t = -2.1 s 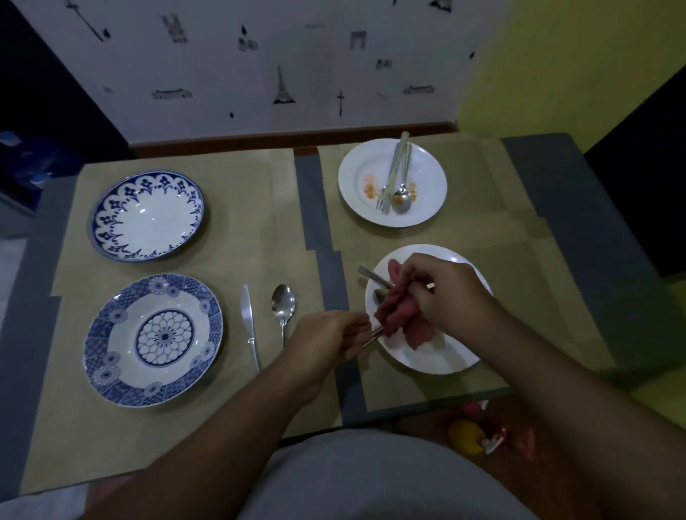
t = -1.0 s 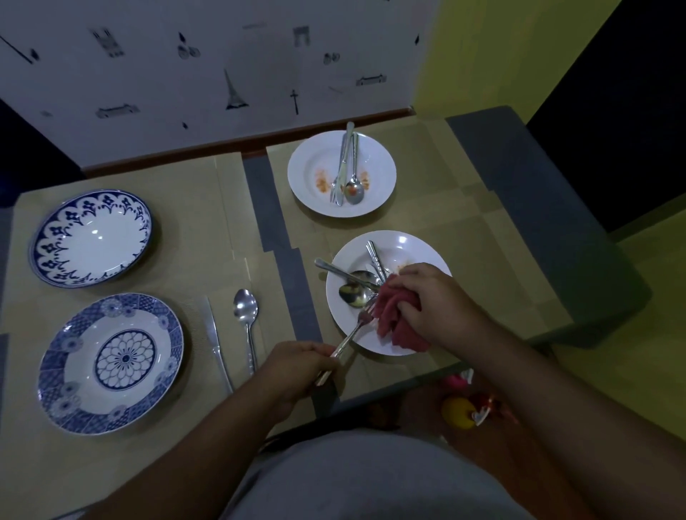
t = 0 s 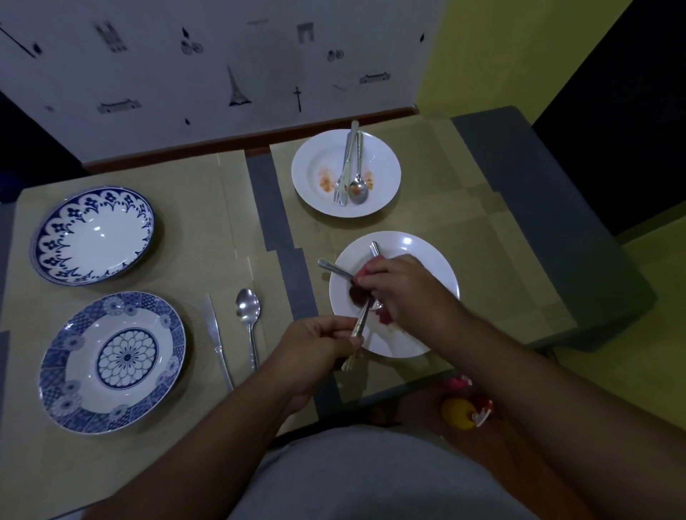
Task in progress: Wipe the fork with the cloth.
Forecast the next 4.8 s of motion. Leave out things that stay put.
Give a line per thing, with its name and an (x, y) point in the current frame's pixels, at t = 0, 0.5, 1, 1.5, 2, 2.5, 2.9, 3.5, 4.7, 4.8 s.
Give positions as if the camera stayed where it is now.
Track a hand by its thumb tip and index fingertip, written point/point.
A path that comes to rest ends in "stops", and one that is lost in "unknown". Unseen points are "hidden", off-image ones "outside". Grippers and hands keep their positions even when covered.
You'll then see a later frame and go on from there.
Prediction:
red cloth: (377, 289) (370, 257) (367, 267) (393, 263) (367, 288) (366, 274) (363, 278) (375, 314) (335, 323) (333, 323)
metal fork: (361, 322) (356, 309) (357, 312) (352, 307) (345, 310) (344, 304) (349, 318) (351, 329) (270, 335) (274, 338)
left hand: (359, 342)/(367, 330) (353, 331)/(363, 319) (354, 334)/(363, 323) (348, 333)/(356, 321) (346, 329)/(359, 321) (346, 319)/(354, 314) (353, 330)/(362, 322) (352, 336)/(363, 331) (276, 343)/(280, 337) (279, 345)/(282, 340)
right hand: (378, 312)/(360, 290) (384, 298)/(365, 269) (387, 309)/(361, 279) (398, 249)/(378, 230) (361, 272)/(345, 272) (363, 286)/(345, 266) (372, 312)/(348, 279) (361, 294)/(356, 291) (327, 295)/(318, 310) (326, 297)/(319, 318)

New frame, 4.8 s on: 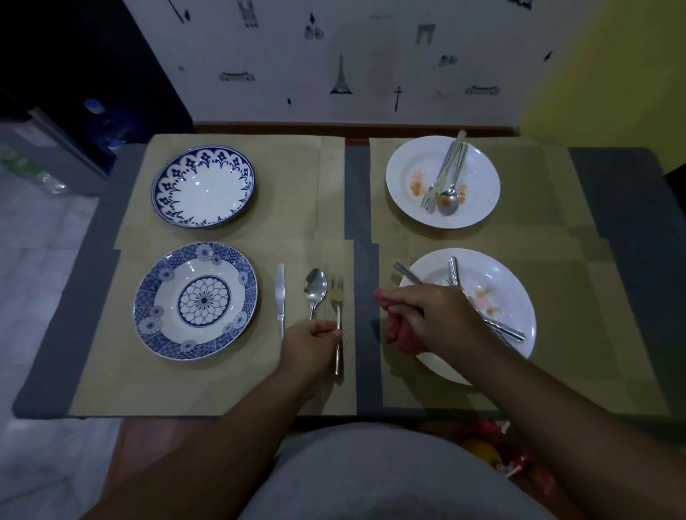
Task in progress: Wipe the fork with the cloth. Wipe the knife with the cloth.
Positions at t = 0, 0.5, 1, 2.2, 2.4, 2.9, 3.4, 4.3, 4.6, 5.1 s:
red cloth: (400, 327) (395, 326) (390, 326) (516, 341) (516, 344) (500, 341) (476, 327) (442, 288) (438, 288) (455, 269)
metal fork: (339, 324) (337, 320) (334, 319) (359, 295) stops
metal table knife: (414, 279) (414, 279) (414, 279) (443, 300) (438, 299) (426, 302) (398, 316) (413, 317) (414, 314) (413, 303)
left hand: (337, 332)/(341, 327) (337, 327)/(337, 327) (346, 342)/(329, 298) (428, 288)/(432, 274) (424, 283)/(428, 276) (413, 292)/(412, 285) (366, 316)/(370, 318) (405, 327)/(413, 324) (407, 324)/(415, 323) (399, 321)/(410, 320)
right hand: (400, 299)/(387, 318) (393, 304)/(379, 302) (384, 306)/(368, 295) (525, 314)/(511, 299) (520, 316)/(507, 301) (499, 316)/(489, 299) (478, 300)/(467, 285) (434, 305)/(427, 269) (434, 296)/(427, 275) (463, 265)/(452, 253)

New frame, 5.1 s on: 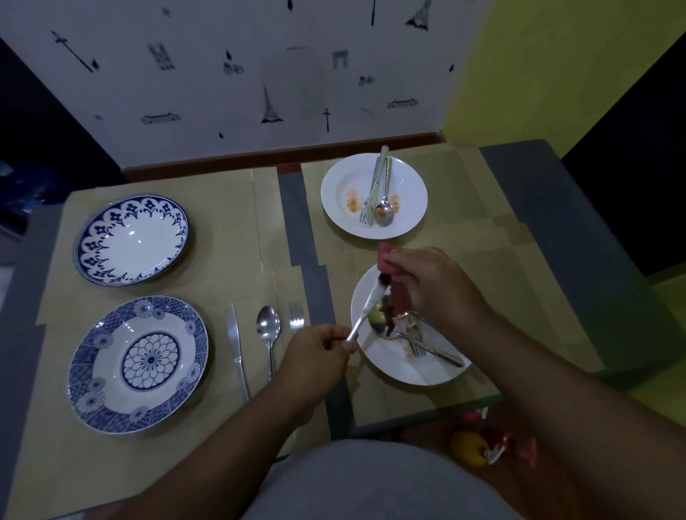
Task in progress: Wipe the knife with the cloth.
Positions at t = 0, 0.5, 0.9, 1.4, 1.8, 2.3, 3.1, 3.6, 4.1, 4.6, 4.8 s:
red cloth: (394, 279) (363, 323) (360, 325) (371, 293) (373, 287) (366, 285) (359, 296) (352, 297) (312, 285) (284, 276) (280, 274)
metal table knife: (360, 319) (350, 339) (350, 339) (340, 324) (349, 334) (330, 318) (325, 342) (290, 325) (241, 275) (237, 256) (232, 254)
left hand: (351, 340)/(362, 337) (344, 340)/(360, 336) (342, 344)/(359, 341) (334, 340)/(347, 333) (347, 349)/(354, 340) (333, 329)/(340, 337) (332, 313)/(320, 314) (289, 301)/(293, 298) (235, 264)/(238, 251) (228, 245)/(227, 234) (230, 250)/(231, 236)
right hand: (400, 274)/(389, 264) (368, 340)/(351, 315) (365, 340)/(349, 325) (371, 294)/(361, 278) (370, 285)/(363, 282) (370, 269)/(360, 272) (362, 282)/(347, 268) (356, 285)/(344, 270) (319, 276)/(300, 257) (289, 269)/(272, 245) (285, 268)/(267, 243)

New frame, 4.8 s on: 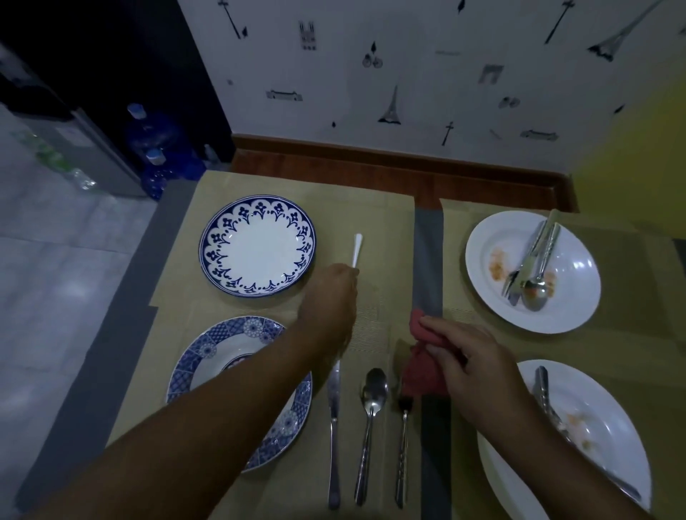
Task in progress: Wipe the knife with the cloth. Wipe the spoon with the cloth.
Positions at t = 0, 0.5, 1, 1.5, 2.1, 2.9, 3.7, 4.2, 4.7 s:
red cloth: (423, 359) (419, 363) (415, 354) (508, 397) (635, 514) outside (577, 488) (529, 431) (519, 458)
metal table knife: (349, 289) (344, 281) (339, 258) stops
metal spoon: hidden hidden hidden hidden (564, 494) (565, 515) (525, 513) (509, 491) (510, 475)
left hand: (352, 288)/(355, 271) (343, 310)/(349, 266) (334, 300)/(344, 252) (428, 346)/(424, 300) (549, 458)/(541, 437) (590, 519)/(564, 503) outside (512, 504)/(526, 494) (506, 489)/(524, 490)
right hand: (429, 350)/(419, 317) (424, 353)/(412, 320) (420, 346)/(409, 314) (521, 386)/(505, 352) (647, 502)/(637, 458) (656, 515)/(640, 475) (582, 474)/(566, 441) (527, 461)/(514, 434) (519, 484)/(504, 444)

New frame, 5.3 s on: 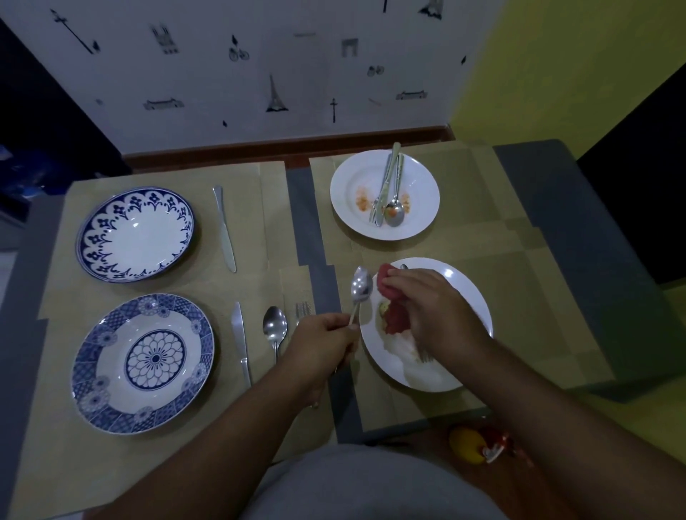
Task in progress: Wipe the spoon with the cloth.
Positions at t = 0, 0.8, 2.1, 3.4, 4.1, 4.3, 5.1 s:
red cloth: (393, 302) (383, 322) (393, 289) (399, 281) (394, 273) (388, 279) (330, 281)
metal spoon: (353, 317) (360, 327) (360, 332) (369, 290) (362, 314) (335, 305) (265, 264)
left hand: (355, 324)/(368, 326) (350, 334)/(367, 331) (363, 339)/(364, 333) (360, 275)/(381, 273) (370, 311)/(365, 304) (335, 306)/(345, 310) (261, 258)/(269, 260)
right hand: (395, 309)/(383, 280) (384, 329)/(367, 310) (393, 292)/(380, 264) (406, 278)/(388, 256) (401, 261)/(386, 242) (396, 268)/(379, 248) (338, 272)/(321, 250)

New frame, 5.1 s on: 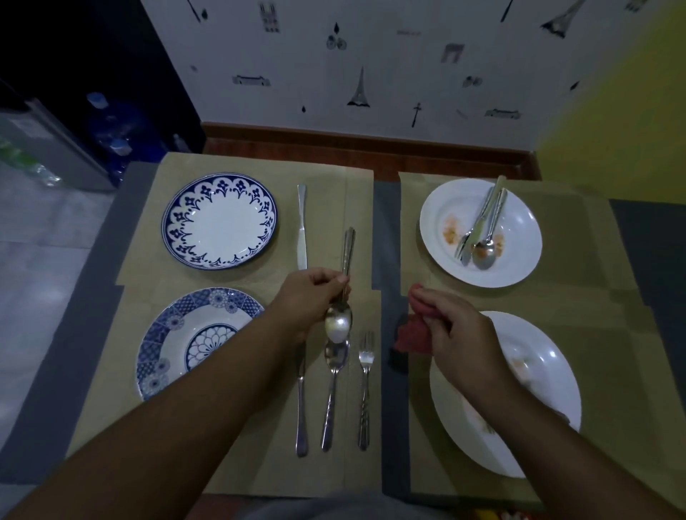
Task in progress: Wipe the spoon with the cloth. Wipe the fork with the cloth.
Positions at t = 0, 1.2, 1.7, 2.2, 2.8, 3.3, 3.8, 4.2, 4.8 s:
red cloth: (416, 325) (401, 332) (397, 323) (436, 334) (568, 424) (578, 430) (564, 424) (512, 396) (492, 398)
metal spoon: (344, 284) (334, 266) (327, 231) stops
metal fork: (486, 371) (486, 371) (486, 371) (486, 371) (486, 371) (480, 372) (453, 377) (459, 405) (457, 411)
left hand: (343, 278)/(349, 281) (339, 291)/(336, 255) (326, 265)/(329, 226) (377, 294)/(372, 256) (493, 395)/(494, 365) (488, 360)/(504, 343) (445, 370)/(453, 366) (468, 422)/(478, 416) (466, 431)/(479, 422)
right hand: (426, 317)/(413, 290) (411, 325)/(398, 297) (408, 318)/(397, 288) (448, 327)/(437, 298) (576, 416)/(566, 386) (581, 416)/(567, 389) (572, 405)/(557, 382) (508, 397)/(501, 374) (499, 421)/(482, 398)

